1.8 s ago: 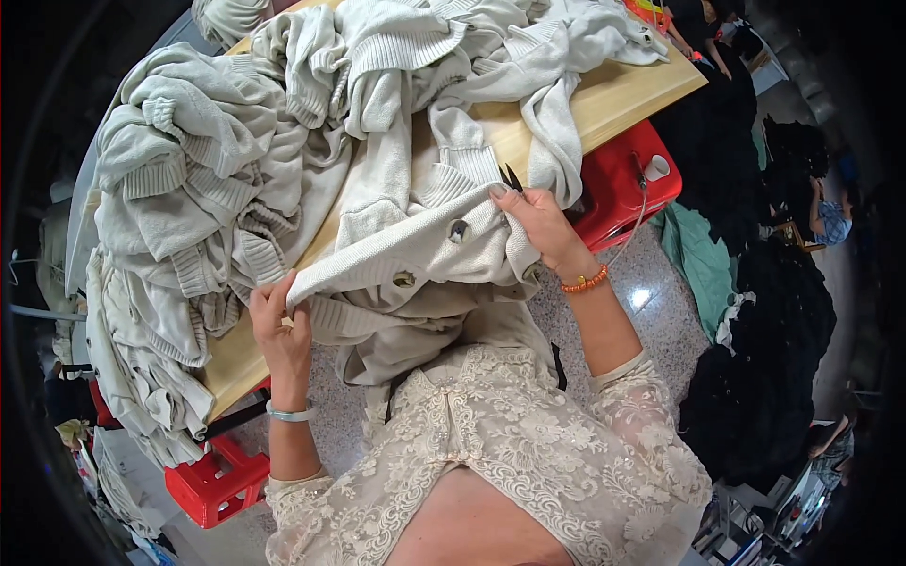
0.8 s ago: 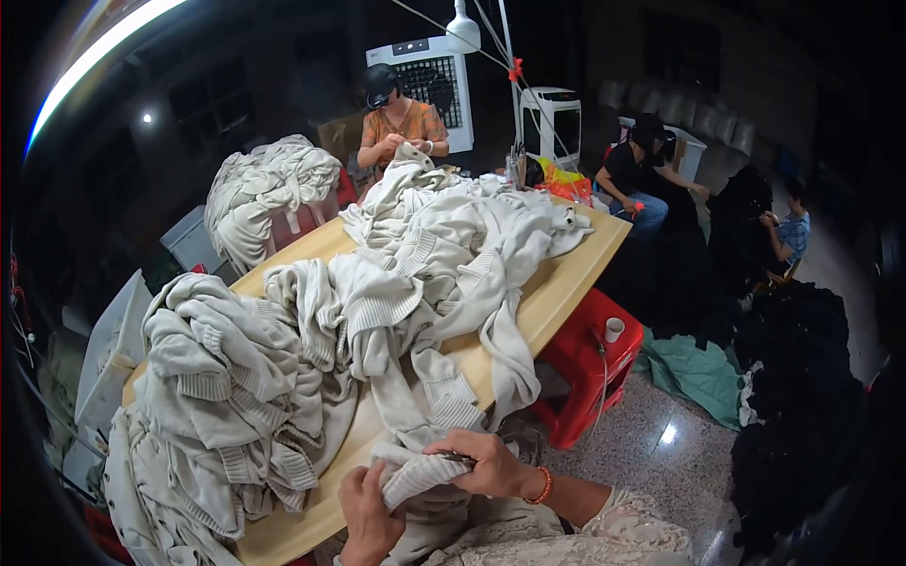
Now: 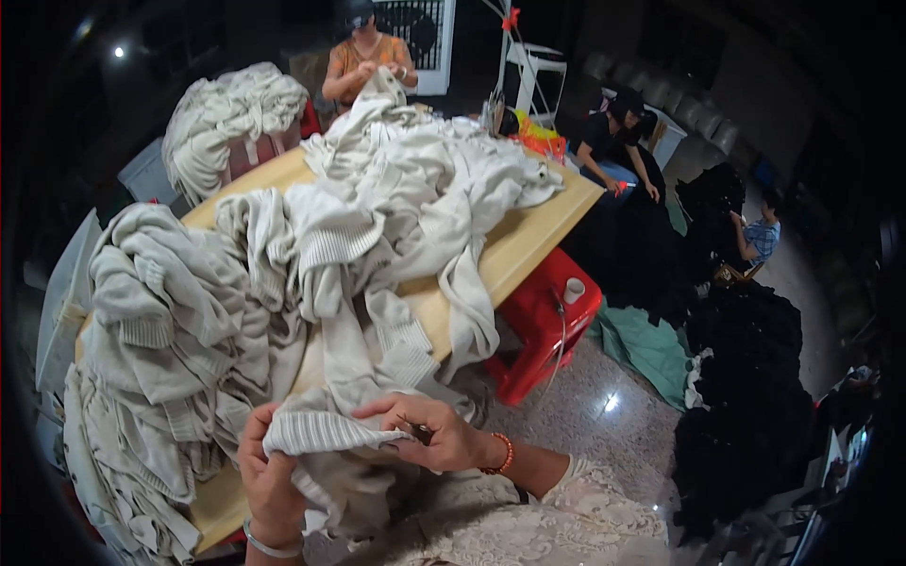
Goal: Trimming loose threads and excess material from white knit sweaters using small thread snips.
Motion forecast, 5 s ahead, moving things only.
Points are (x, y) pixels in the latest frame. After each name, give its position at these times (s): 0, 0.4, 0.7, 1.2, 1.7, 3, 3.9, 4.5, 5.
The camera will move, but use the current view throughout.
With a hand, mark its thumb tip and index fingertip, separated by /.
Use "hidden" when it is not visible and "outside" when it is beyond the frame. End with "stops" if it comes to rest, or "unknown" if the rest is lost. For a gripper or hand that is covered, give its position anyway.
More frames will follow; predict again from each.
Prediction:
small black thread snips: (415, 430) (424, 412) (390, 436) (354, 380) (352, 418) (333, 278) (419, 230) (412, 270) (401, 331)
white knit buttoned sweater: (347, 446) (380, 422) (338, 438) (298, 499) (158, 519) (178, 322) (151, 351) stops
white knit buttoned sweater: (259, 241) (259, 241) (259, 241) (259, 241) (259, 241) (259, 241) (322, 279) (364, 325) (345, 384)
white knit buttoned sweater: (354, 226) (354, 226) (354, 226) (354, 226) (354, 226) (366, 219) (377, 208) (370, 222) (370, 222)
left hand: (293, 438)/(287, 405) (366, 460)/(320, 386) (420, 484)/(398, 440) outside unknown
right hand: (391, 448)/(384, 435) (386, 433)/(400, 410) (355, 471)/(369, 444) (318, 399)/(304, 381) (344, 430)/(339, 439) (329, 292)/(322, 247) (414, 236)/(420, 223) (398, 274)/(406, 247) (378, 350)/(388, 355)

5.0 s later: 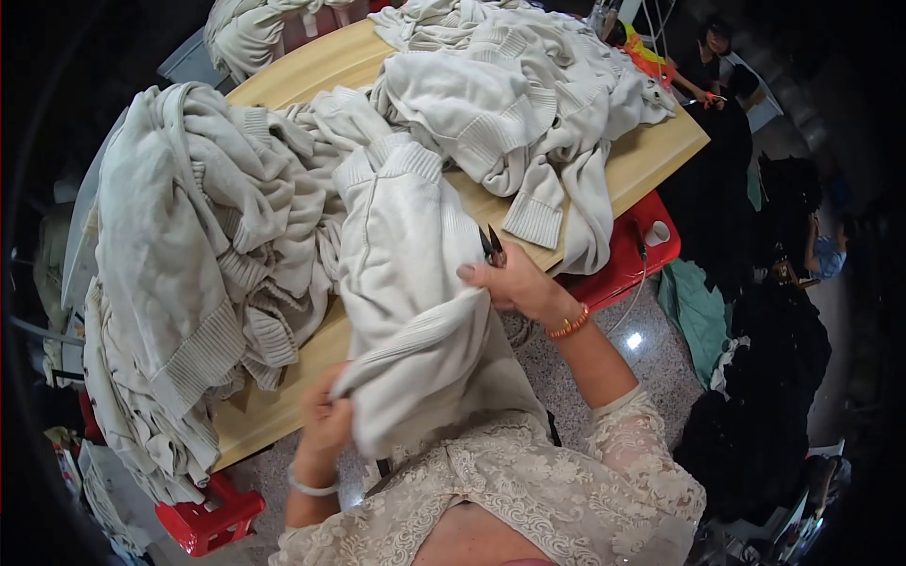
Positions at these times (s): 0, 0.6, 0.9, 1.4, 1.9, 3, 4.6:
small black thread snips: (494, 249) (529, 291) (499, 299) (418, 222) hidden (512, 275) (471, 200)
white knit buttoned sweater: (411, 304) (357, 351) (364, 339) (365, 340) (382, 332) (377, 328) (343, 367)
left hand: (343, 400)/(357, 365) (221, 382)/(220, 359) (233, 398)/(225, 380) (269, 441)/(249, 417) (286, 429)/(284, 428) (405, 451)/(409, 431) (233, 421)/(250, 396)
right hand: (463, 271)/(470, 275) (483, 343)/(477, 317) (473, 304)/(473, 284) (422, 226)/(400, 212) (498, 181)/(489, 161) (490, 266)/(486, 266) (444, 239)/(427, 212)

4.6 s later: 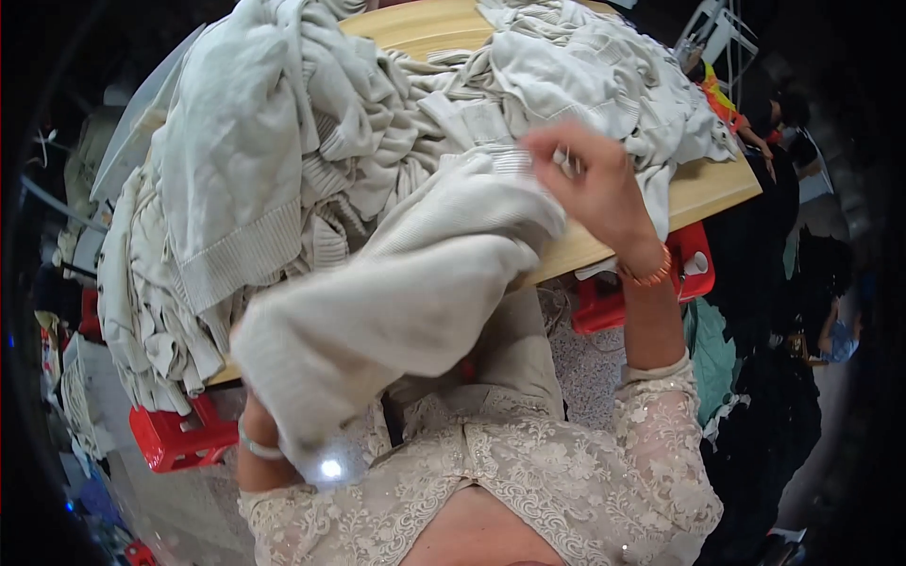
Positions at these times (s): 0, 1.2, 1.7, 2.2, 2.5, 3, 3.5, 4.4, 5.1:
small black thread snips: (572, 164) (486, 235) (447, 311) (570, 294) (493, 412) (543, 386) (580, 187) (588, 225) (603, 248)
white knit buttoned sweater: (403, 290) (395, 277) (458, 228) (457, 254) (477, 290) (353, 275) (295, 207) (302, 187) (301, 154)
left hand: (265, 320)/(292, 300) (291, 245)/(305, 223) (403, 296)/(403, 279) (337, 307)/(338, 288) (407, 465)/(371, 386) (252, 267)/(260, 190) (241, 91)/(227, 66) (268, 64)/(254, 45) (249, 38)/(236, 16)
right hand: (540, 191)/(530, 164) (472, 232)/(461, 214) (415, 334)/(396, 261) (507, 321)/(506, 293) (447, 425)/(429, 407) (461, 442)/(411, 382) (537, 178)/(521, 171) (555, 220)/(543, 212) (574, 242)/(560, 238)

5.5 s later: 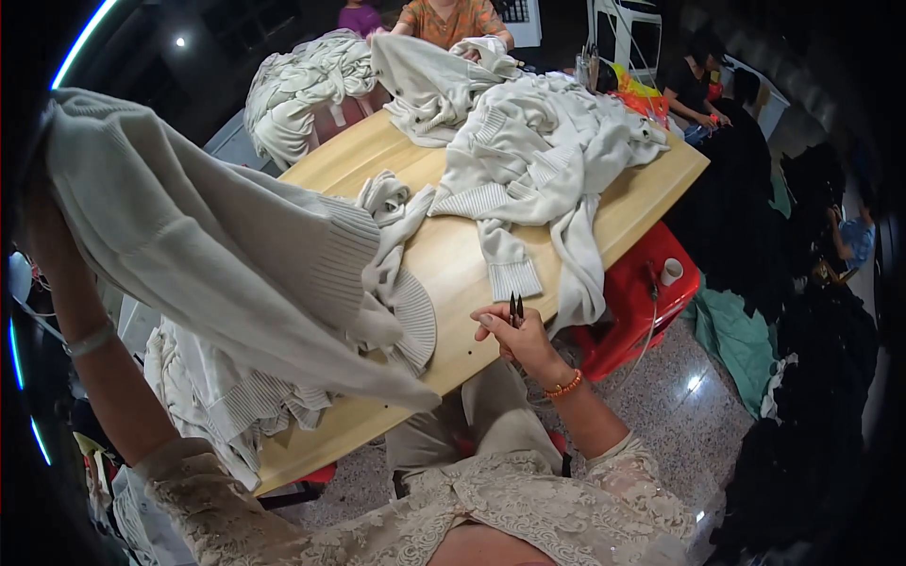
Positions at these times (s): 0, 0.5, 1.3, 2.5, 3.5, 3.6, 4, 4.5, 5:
small black thread snips: (517, 311) (554, 304) (571, 188) (493, 314) (536, 302) (515, 305) (499, 309) (499, 302) (587, 119)
white knit buttoned sweater: (212, 248) (270, 246) (299, 248) (233, 292) stops
white knit buttoned sweater: (510, 156) (510, 156) (515, 163) (449, 252) (449, 348) (437, 348) (455, 307) (454, 307) (445, 305)
left hand: (60, 219)/(50, 204) (200, 168)/(187, 165) (262, 152)/(237, 135) (339, 363)/(344, 334) (383, 459)/(389, 424) (382, 469)/(385, 429) (469, 363)/(441, 322) (397, 378)/(401, 354) (298, 443)/(308, 411)
right hand: (485, 316)/(474, 316) (526, 303)/(518, 302) (546, 188)/(547, 193) (476, 325)/(463, 310) (512, 305)/(522, 293) (492, 312)/(513, 295) (474, 325)/(511, 289) (490, 305)/(502, 291) (571, 119)/(572, 114)

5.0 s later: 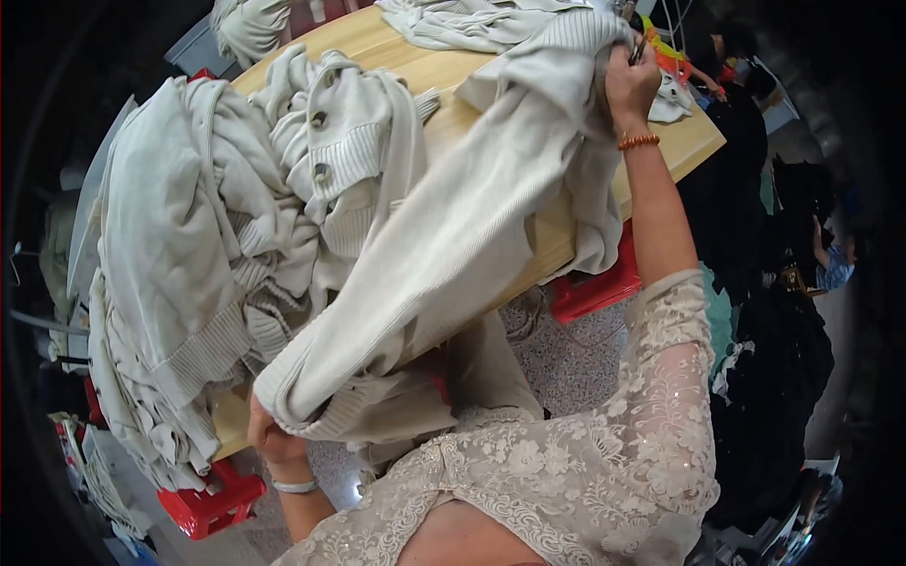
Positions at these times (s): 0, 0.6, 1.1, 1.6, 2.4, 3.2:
small black thread snips: (636, 54) (448, 263) (466, 257) (474, 307) (488, 397) (539, 445)
white knit buttoned sweater: (439, 241) (435, 359) (433, 368) (483, 338) (440, 326) (527, 511)
left hand: (259, 409)/(267, 366) (438, 488)/(447, 476) (443, 469)/(446, 455) (441, 455)/(430, 441) (390, 401)/(414, 368) unknown
right hand: (618, 48)/(617, 43) (444, 269)/(423, 238) (459, 259)/(445, 244) (543, 269)/(566, 243) (441, 409)/(440, 379) (490, 474)/(490, 449)

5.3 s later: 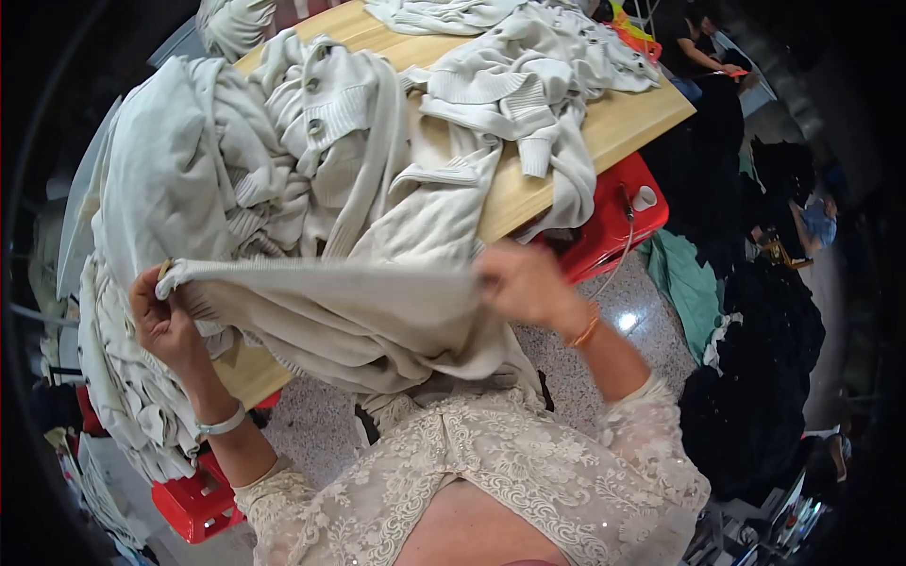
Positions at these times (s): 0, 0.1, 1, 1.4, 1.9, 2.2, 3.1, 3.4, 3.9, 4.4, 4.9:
small black thread snips: (486, 283) (565, 166) (394, 304) (364, 344) (387, 299) (364, 334) (353, 330) (359, 331) (361, 318) (399, 305) (410, 270)
white knit buttoned sweater: (361, 311) (381, 271) (406, 270) (406, 263) (409, 260) (413, 263) (416, 259) (416, 263) (413, 255) (425, 257) (422, 241)
left hand: (170, 282)/(156, 267) (186, 287)/(171, 272) (306, 351)/(322, 338) (301, 332)/(326, 321) (317, 343)/(331, 316) (326, 341)/(337, 314) (331, 333)/(341, 315) (331, 336)/(342, 317) (328, 330)/(340, 309) (342, 330)/(355, 311) (330, 332)/(345, 305)
right hand: (485, 286)/(482, 271) (555, 156)/(547, 136) (380, 312)/(361, 278) (364, 322)/(334, 304) (385, 330)/(365, 275) (381, 347)/(357, 309) (381, 335)/(352, 311) (384, 338)/(356, 311) (382, 324)/(358, 296) (390, 318)/(379, 282) (396, 271)/(392, 259)

